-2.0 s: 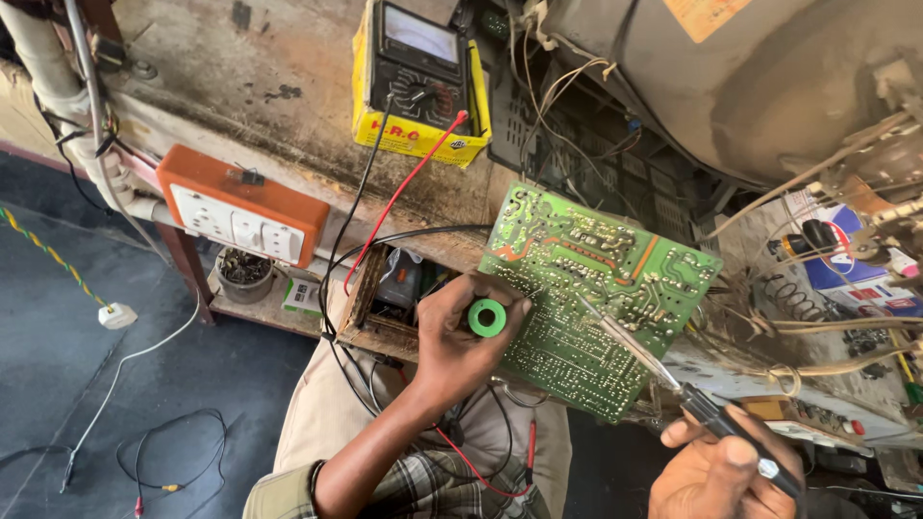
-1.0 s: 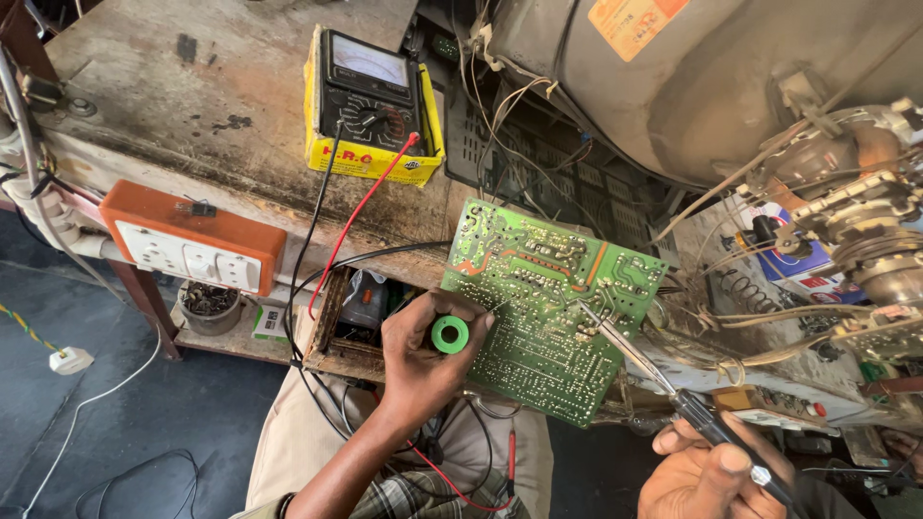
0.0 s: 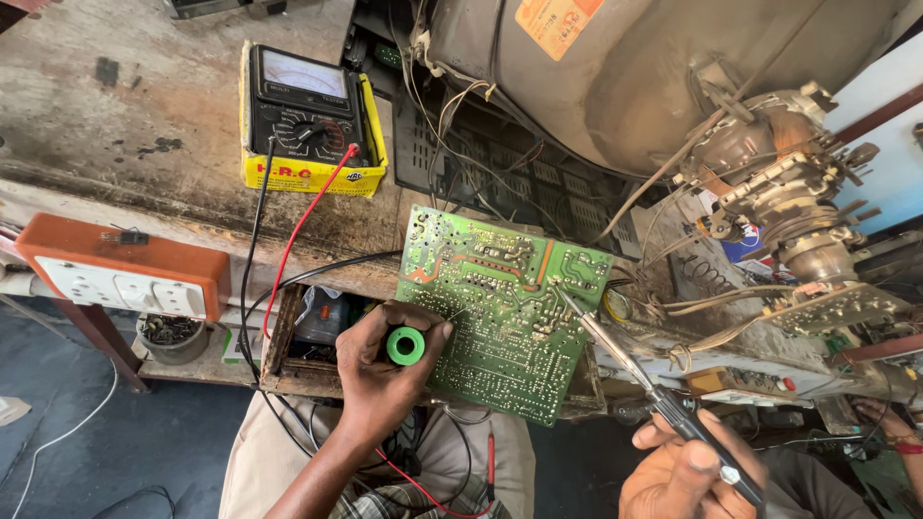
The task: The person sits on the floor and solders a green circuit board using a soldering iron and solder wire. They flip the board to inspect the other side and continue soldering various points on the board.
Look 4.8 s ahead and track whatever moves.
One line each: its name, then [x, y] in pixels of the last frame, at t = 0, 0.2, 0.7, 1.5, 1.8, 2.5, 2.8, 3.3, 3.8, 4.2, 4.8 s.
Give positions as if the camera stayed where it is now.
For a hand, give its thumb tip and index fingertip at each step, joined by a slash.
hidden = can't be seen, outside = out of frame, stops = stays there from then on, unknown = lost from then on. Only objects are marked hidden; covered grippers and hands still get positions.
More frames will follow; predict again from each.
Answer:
green solder wire spool: [405, 345] [404, 345] [404, 346] [415, 348] [412, 347] [409, 347] [421, 336] [500, 318] [501, 318] [503, 315] [506, 312]
left hand: [443, 329]/[430, 327] [443, 329]/[429, 328] [443, 330]/[428, 327] [454, 330]/[440, 329] [453, 330]/[438, 327] [447, 329]/[434, 329] [462, 319]/[447, 320] [531, 307]/[510, 309] [536, 306]/[514, 312] [538, 304]/[518, 307] [542, 301]/[520, 304]
right hand: [709, 456]/[706, 423] [701, 448]/[700, 417] [696, 440]/[699, 411] [698, 434]/[704, 417] [698, 436]/[695, 418] [691, 440]/[693, 409] [692, 440]/[694, 413] [699, 441]/[699, 415] [704, 444]/[700, 415] [697, 440]/[698, 415] [690, 439]/[694, 415]

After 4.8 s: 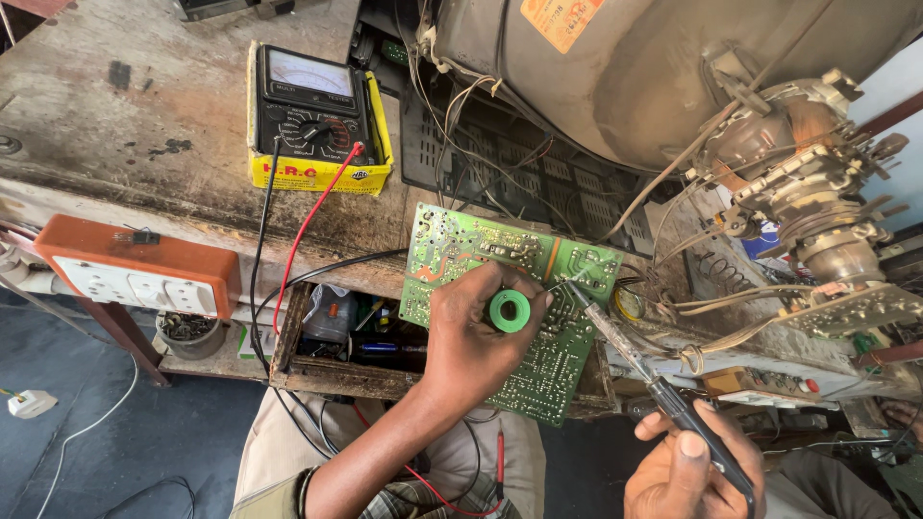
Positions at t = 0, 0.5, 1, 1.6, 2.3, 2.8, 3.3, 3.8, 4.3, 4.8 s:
green solder wire spool: [509, 310] [492, 309] [381, 329] [386, 327] [386, 327] [386, 329] [396, 329] [390, 336] [380, 333] [380, 333]
left hand: [545, 298]/[523, 302] [530, 296]/[509, 299] [420, 300]/[403, 306] [423, 302]/[406, 312] [423, 304]/[406, 310] [422, 305]/[405, 311] [434, 306]/[417, 312] [428, 311]/[408, 315] [417, 309]/[402, 312] [418, 311]/[403, 317]
right hand: [699, 438]/[703, 413] [701, 441]/[702, 414] [700, 442]/[702, 412] [695, 440]/[702, 411] [699, 440]/[704, 409] [705, 439]/[704, 409] [706, 443]/[700, 417] [725, 414]/[707, 394] [687, 434]/[686, 409] [679, 431]/[682, 408]

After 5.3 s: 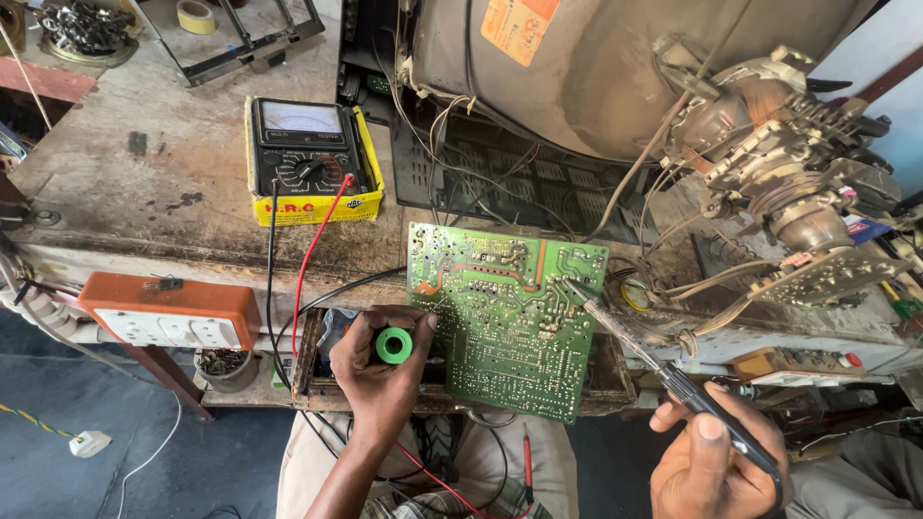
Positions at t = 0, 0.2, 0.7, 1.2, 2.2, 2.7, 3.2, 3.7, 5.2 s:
black-handled soldering iron: [674, 379] [674, 380] [670, 376] [673, 379] [684, 385] [683, 380] [676, 378] [678, 380] [691, 386]
green solder wire spool: [394, 345] [394, 344] [393, 345] [393, 345] [419, 352] [505, 320] [520, 310] [518, 310] [447, 350]
left hand: [427, 320]/[414, 326] [427, 320]/[414, 327] [427, 320]/[411, 327] [425, 319]/[412, 326] [457, 326]/[444, 328] [545, 300]/[524, 298] [555, 292]/[536, 289] [553, 291]/[535, 286] [485, 323]/[460, 325]
right hand: [714, 419]/[709, 396] [713, 420]/[710, 395] [708, 417]/[706, 393] [715, 421]/[711, 397] [735, 427]/[735, 402] [721, 429]/[732, 397] [710, 424]/[724, 389] [714, 425]/[725, 396] [737, 431]/[738, 406]

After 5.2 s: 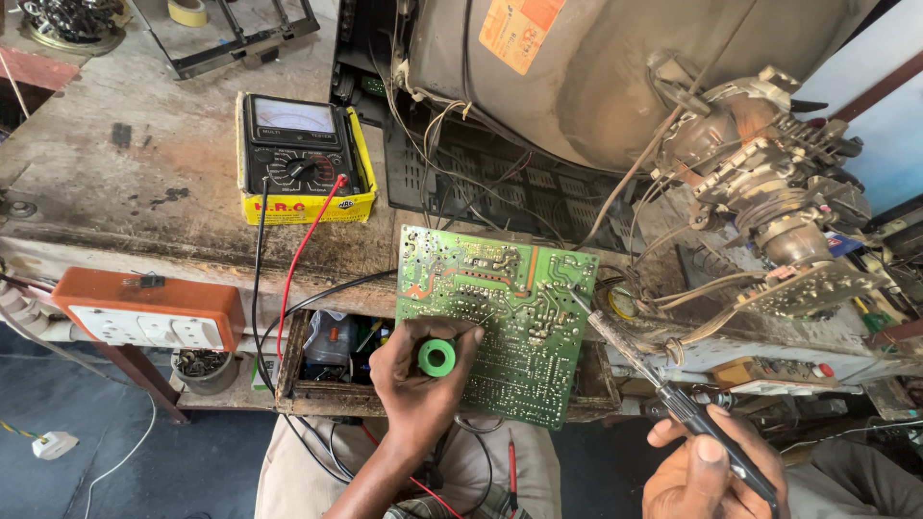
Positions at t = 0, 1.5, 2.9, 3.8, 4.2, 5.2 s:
green solder wire spool: [437, 358] [517, 318] [377, 351] [381, 350] [385, 355] [517, 292]
left hand: [475, 331]/[451, 333] [552, 301]/[530, 291] [409, 323]/[384, 322] [415, 328]/[391, 322] [419, 335]/[395, 328] [562, 282]/[533, 250]
right hand: [714, 440]/[714, 416] [705, 436]/[713, 414] [701, 443]/[706, 421] [701, 448]/[707, 419] [720, 448]/[714, 422] [690, 435]/[703, 407]

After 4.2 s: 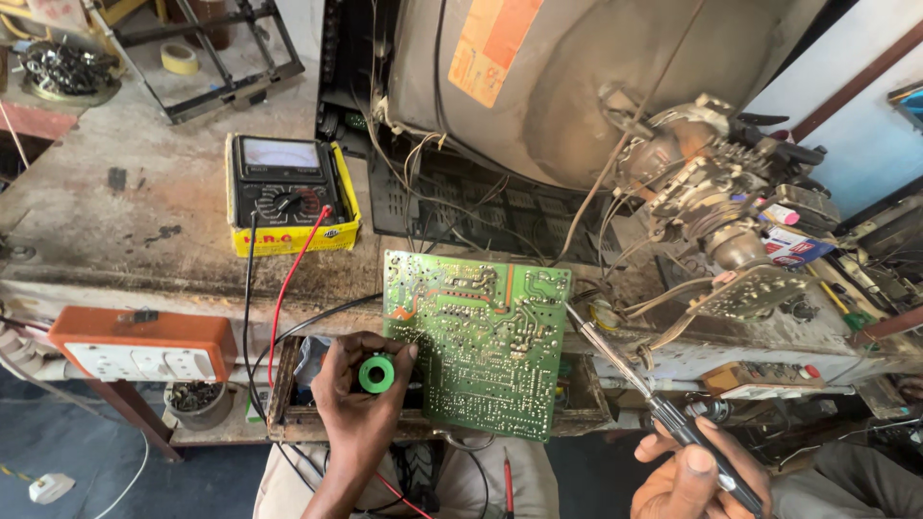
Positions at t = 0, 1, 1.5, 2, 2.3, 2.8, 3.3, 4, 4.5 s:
black-handled soldering iron: [662, 409] [649, 390] [642, 391] [645, 394] [649, 395] [648, 392] [646, 393] [653, 389] [653, 389]
green solder wire spool: [376, 373] [498, 306] [512, 304] [507, 289] [521, 237] [538, 240] stops
left hand: [409, 352]/[385, 346] [541, 294]/[510, 265] [550, 294]/[524, 263] [547, 278]/[523, 250] [568, 252]/[556, 233] [582, 272]/[582, 247] stops
right hand: [706, 451]/[700, 425] [677, 439]/[689, 411] [671, 439]/[682, 409] [674, 442]/[684, 411] [679, 445]/[690, 415] [681, 441]/[692, 411] [678, 444]/[688, 411] [683, 439]/[694, 410] [687, 438]/[698, 410]

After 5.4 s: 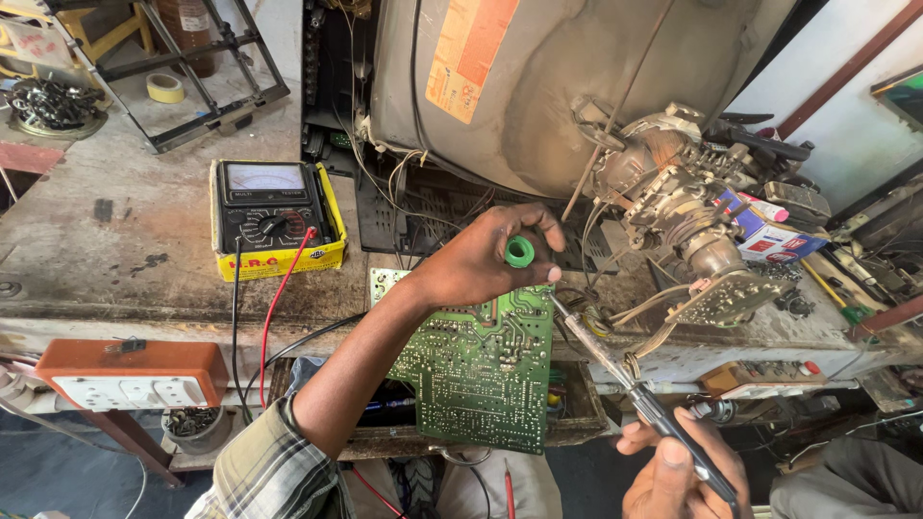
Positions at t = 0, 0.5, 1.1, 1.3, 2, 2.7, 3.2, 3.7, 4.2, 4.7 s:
right hand: [679, 446]/[686, 418] [679, 447]/[687, 415] [683, 453]/[687, 418] [683, 453]/[686, 420] [686, 454]/[690, 422] [686, 456]/[690, 423] [686, 460]/[692, 425] [673, 458]/[678, 424] [681, 457]/[685, 423] [690, 461]/[696, 430]

